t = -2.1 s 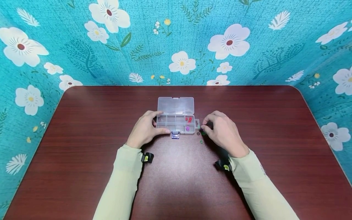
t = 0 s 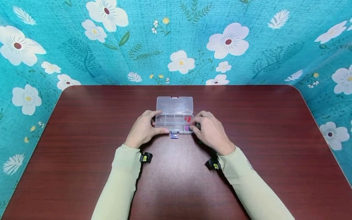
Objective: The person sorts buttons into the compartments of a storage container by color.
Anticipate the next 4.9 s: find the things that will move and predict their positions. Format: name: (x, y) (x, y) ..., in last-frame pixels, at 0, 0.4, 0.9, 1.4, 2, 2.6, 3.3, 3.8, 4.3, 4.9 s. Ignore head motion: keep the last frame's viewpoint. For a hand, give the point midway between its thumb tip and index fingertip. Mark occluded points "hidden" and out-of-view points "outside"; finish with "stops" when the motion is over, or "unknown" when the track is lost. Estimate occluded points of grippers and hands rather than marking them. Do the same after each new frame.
right hand: (194, 126) (194, 127) (200, 124) (205, 124) (206, 127) (207, 129) (207, 130) (209, 130) stops

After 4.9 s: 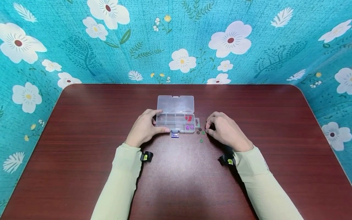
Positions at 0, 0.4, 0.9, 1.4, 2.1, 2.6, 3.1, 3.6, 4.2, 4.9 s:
purple button: (206, 129) (206, 128) (204, 126) (202, 125) (199, 125) (196, 126) (193, 126) (191, 128) stops
right hand: (212, 131) (211, 129) (209, 126) (208, 126) (204, 126) (201, 127) (198, 127) (196, 129) (196, 128) (204, 123)

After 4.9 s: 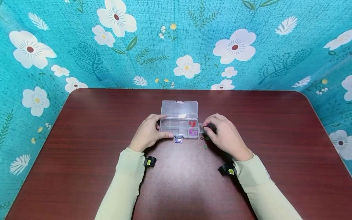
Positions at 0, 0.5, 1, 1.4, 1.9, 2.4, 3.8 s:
right hand: (208, 128) (213, 126) (216, 128) (217, 132) stops

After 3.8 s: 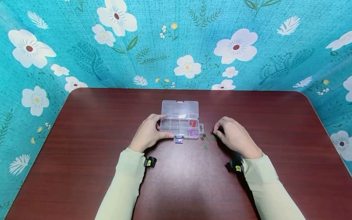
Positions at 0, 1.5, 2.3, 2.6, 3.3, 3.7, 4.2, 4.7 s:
dark brown button: (212, 133) (201, 124) (187, 123) (185, 122) (184, 124) stops
right hand: (219, 132) (207, 124) (192, 124) (190, 124) (188, 125) (188, 124) (190, 123) (200, 123)

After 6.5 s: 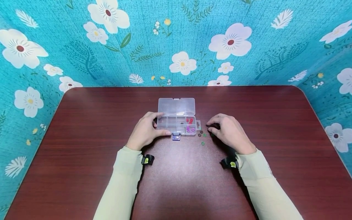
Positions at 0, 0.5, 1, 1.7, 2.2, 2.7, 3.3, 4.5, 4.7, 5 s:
dark brown button: (208, 128) (208, 128) (208, 128) (208, 128) (208, 129) (208, 128) (206, 125) (194, 119) (191, 119) (185, 120)
right hand: (212, 127) (212, 128) (212, 129) (213, 130) (214, 130) (213, 129) (212, 125) (199, 120) (197, 120) (191, 120)

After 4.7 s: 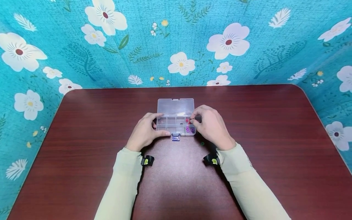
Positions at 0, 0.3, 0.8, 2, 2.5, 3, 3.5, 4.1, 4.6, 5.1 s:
dark brown button: (190, 119) (185, 120) (180, 121) stops
right hand: (196, 120) (190, 121) (185, 121) (186, 120) (193, 121) (202, 123) (206, 126) (205, 131) stops

